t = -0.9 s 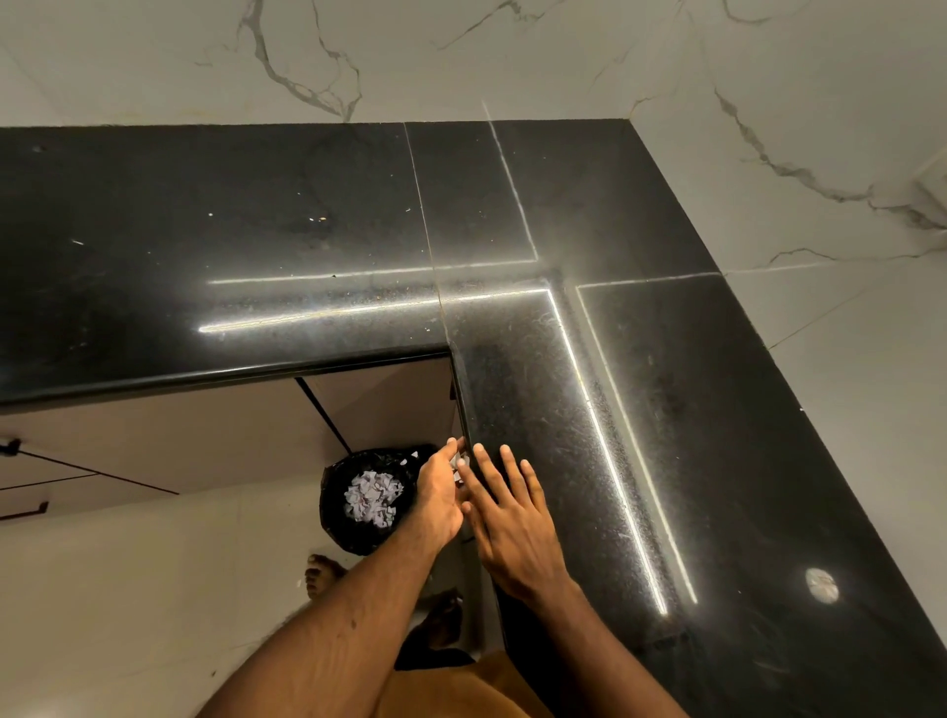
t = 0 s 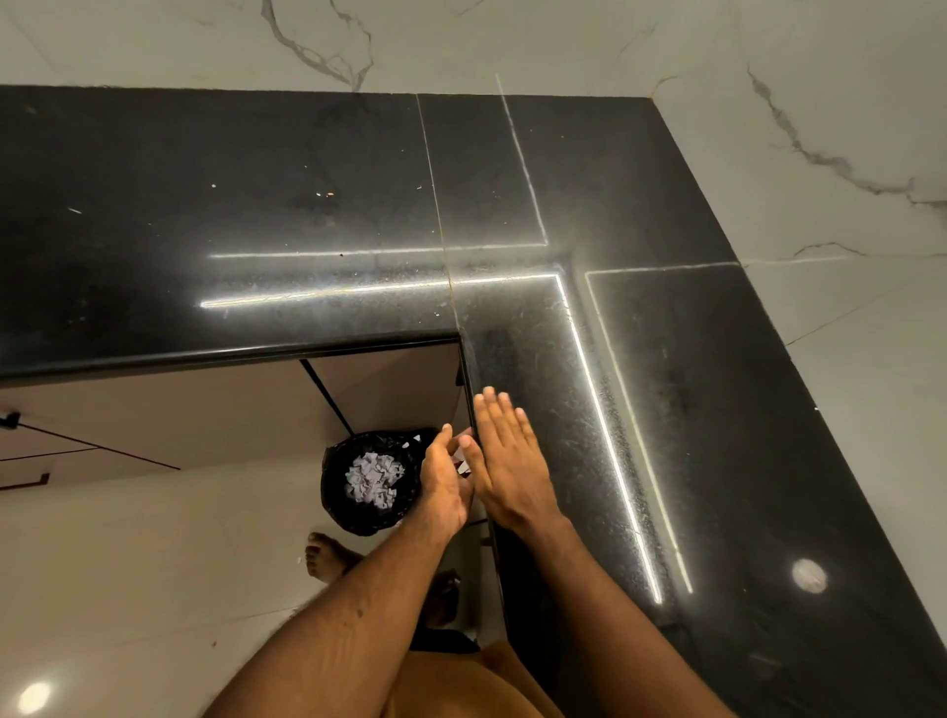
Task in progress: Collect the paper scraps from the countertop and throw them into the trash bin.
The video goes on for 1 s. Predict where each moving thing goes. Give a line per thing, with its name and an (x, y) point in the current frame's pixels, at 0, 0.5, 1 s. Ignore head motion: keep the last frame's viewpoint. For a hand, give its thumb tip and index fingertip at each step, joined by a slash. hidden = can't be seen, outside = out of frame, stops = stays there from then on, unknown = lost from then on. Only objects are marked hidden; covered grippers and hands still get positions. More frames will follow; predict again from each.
handful of white paper scraps: (463, 466) (462, 463) (402, 465)
left hand: (453, 427)/(481, 433) (445, 429)/(477, 438) (375, 435)/(414, 443)
right hand: (472, 438)/(480, 402) (492, 503)/(532, 465) (442, 428)/(442, 402)

